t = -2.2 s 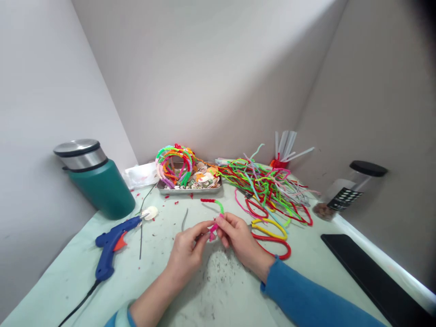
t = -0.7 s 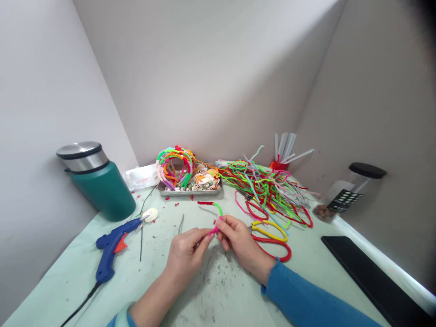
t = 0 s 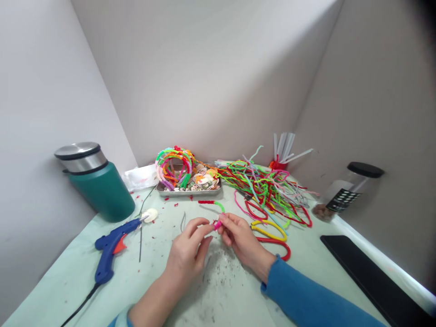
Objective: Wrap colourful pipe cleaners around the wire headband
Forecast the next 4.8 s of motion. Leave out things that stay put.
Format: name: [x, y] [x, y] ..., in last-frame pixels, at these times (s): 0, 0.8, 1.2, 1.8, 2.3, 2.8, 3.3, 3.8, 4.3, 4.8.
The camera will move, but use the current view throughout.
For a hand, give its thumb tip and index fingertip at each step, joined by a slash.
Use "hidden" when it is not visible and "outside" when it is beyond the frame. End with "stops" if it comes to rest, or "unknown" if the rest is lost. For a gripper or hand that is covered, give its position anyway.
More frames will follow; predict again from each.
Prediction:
wire headband wrapped in red, green and pink pipe cleaners: [218, 223] [218, 225] [217, 226] [216, 229] [216, 228] [214, 226] [212, 223] [211, 227] stops
left hand: [207, 238]/[216, 228] [208, 236]/[218, 228] [207, 235]/[215, 231] [207, 238]/[214, 241] [208, 237]/[212, 236] [205, 232]/[208, 231] [199, 222]/[195, 217] [203, 225]/[205, 233] stops
right hand: [222, 215]/[221, 226] [221, 217]/[221, 227] [220, 218]/[220, 227] [219, 220]/[220, 229] [219, 220]/[219, 229] [220, 219]/[220, 230] [221, 219]/[219, 224] [217, 225]/[216, 228] [216, 222]/[215, 225] [217, 221]/[216, 224]

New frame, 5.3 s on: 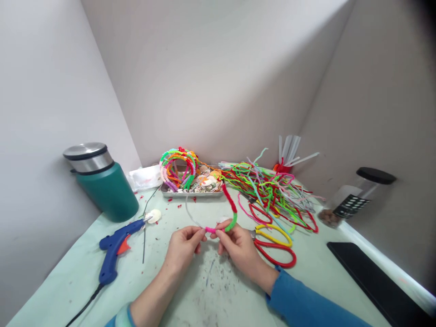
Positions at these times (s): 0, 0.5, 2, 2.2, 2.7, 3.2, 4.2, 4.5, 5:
left hand: [208, 228]/[207, 238] [212, 231]/[212, 228] [211, 234]/[213, 235] [211, 233]/[213, 236] [209, 232]/[211, 234] [207, 229]/[213, 233] [208, 229]/[211, 233] [207, 230]/[210, 234] [208, 229]/[207, 237]

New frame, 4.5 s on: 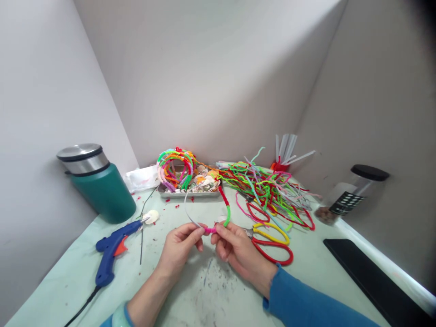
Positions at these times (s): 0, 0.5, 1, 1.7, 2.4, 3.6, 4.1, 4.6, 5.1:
wire headband wrapped in red, green and pink pipe cleaners: [211, 231] [211, 232] [215, 229] [220, 234] [221, 234] [220, 231] stops
left hand: [204, 230]/[207, 233] [204, 229]/[204, 237] [196, 226]/[194, 212] [217, 242]/[214, 255] [215, 243]/[214, 258] [216, 243]/[218, 249] stops
right hand: [219, 225]/[217, 233] [218, 226]/[216, 234] [223, 221]/[222, 227] [221, 223]/[223, 234] [277, 210]/[277, 210] [270, 203]/[269, 201] [264, 198]/[256, 198] [241, 222]/[235, 221] [252, 176]/[251, 174]

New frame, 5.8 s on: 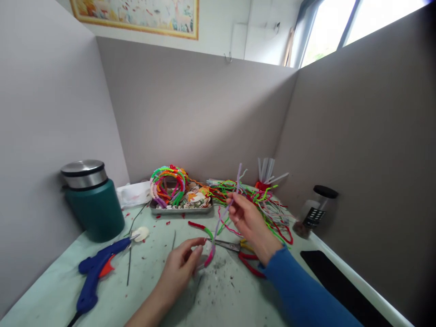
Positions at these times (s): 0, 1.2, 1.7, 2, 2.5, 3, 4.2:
lavender pipe cleaner: [228, 205] [226, 225] [218, 218] [219, 219] [222, 218] [219, 217] [229, 217]
left hand: [203, 246]/[207, 242] [209, 252]/[208, 261] [202, 242]/[204, 248] [198, 240]/[205, 248] [203, 245]/[206, 254] [200, 243]/[203, 250] [200, 245]/[201, 257]
right hand: [235, 194]/[230, 195] [244, 202]/[240, 203] [226, 210]/[222, 212] [210, 225]/[207, 234] [209, 227]/[205, 231] [205, 234]/[204, 237] [202, 241]/[201, 244]

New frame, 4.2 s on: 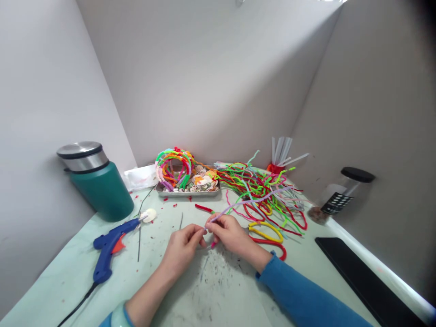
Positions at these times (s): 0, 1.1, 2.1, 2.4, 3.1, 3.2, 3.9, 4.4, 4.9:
wire headband wrapped in red, green and pink pipe cleaners: [215, 243] [216, 240] [206, 234] [206, 236] [211, 221] [215, 224] [217, 226] [207, 217] [204, 216]
lavender pipe cleaner: [237, 202] [238, 196] [223, 187] [219, 186] [176, 198] [180, 201] [188, 204] [195, 209] [202, 227]
left hand: [205, 229]/[207, 240] [210, 240]/[208, 234] [206, 239]/[210, 242] [207, 240]/[208, 243] [203, 228]/[202, 235] [206, 232]/[206, 238] [206, 234]/[205, 240] [198, 227]/[199, 232] [198, 226]/[200, 230]
right hand: [207, 225]/[207, 228] [213, 217]/[212, 223] [210, 234]/[210, 235] [208, 234]/[212, 236] [211, 223]/[203, 218] [212, 227]/[206, 220] [206, 232]/[205, 231] [206, 233]/[202, 238] [206, 232]/[200, 233]

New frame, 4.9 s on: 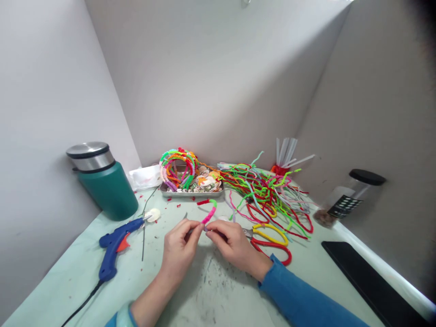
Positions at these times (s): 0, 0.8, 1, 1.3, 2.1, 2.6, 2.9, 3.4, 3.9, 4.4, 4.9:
wire headband wrapped in red, green and pink pipe cleaners: [208, 217] [209, 216] [210, 218] [213, 222] [211, 232] [212, 229] [213, 221] [214, 222] [222, 230] [225, 233] [212, 219]
lavender pipe cleaner: [206, 228] [238, 214] [241, 214] [242, 212] [242, 212] [217, 221] [229, 207] [221, 187] [210, 205] [212, 208] [222, 199]
left hand: [202, 226]/[204, 231] [202, 227]/[205, 230] [202, 229]/[205, 232] [204, 231]/[208, 233] [209, 235]/[210, 235] [208, 233]/[210, 232] [206, 231]/[208, 231] [207, 233]/[208, 239] [213, 242]/[215, 246] [210, 247]/[217, 246] [204, 231]/[205, 233]
right hand: [211, 233]/[204, 234] [210, 239]/[206, 237] [212, 239]/[210, 240] [213, 240]/[210, 238] [215, 227]/[214, 231] [218, 229]/[215, 228] [213, 236]/[212, 239] [214, 220]/[208, 219] [213, 223]/[207, 222] [211, 237]/[208, 244] [217, 219]/[217, 224]

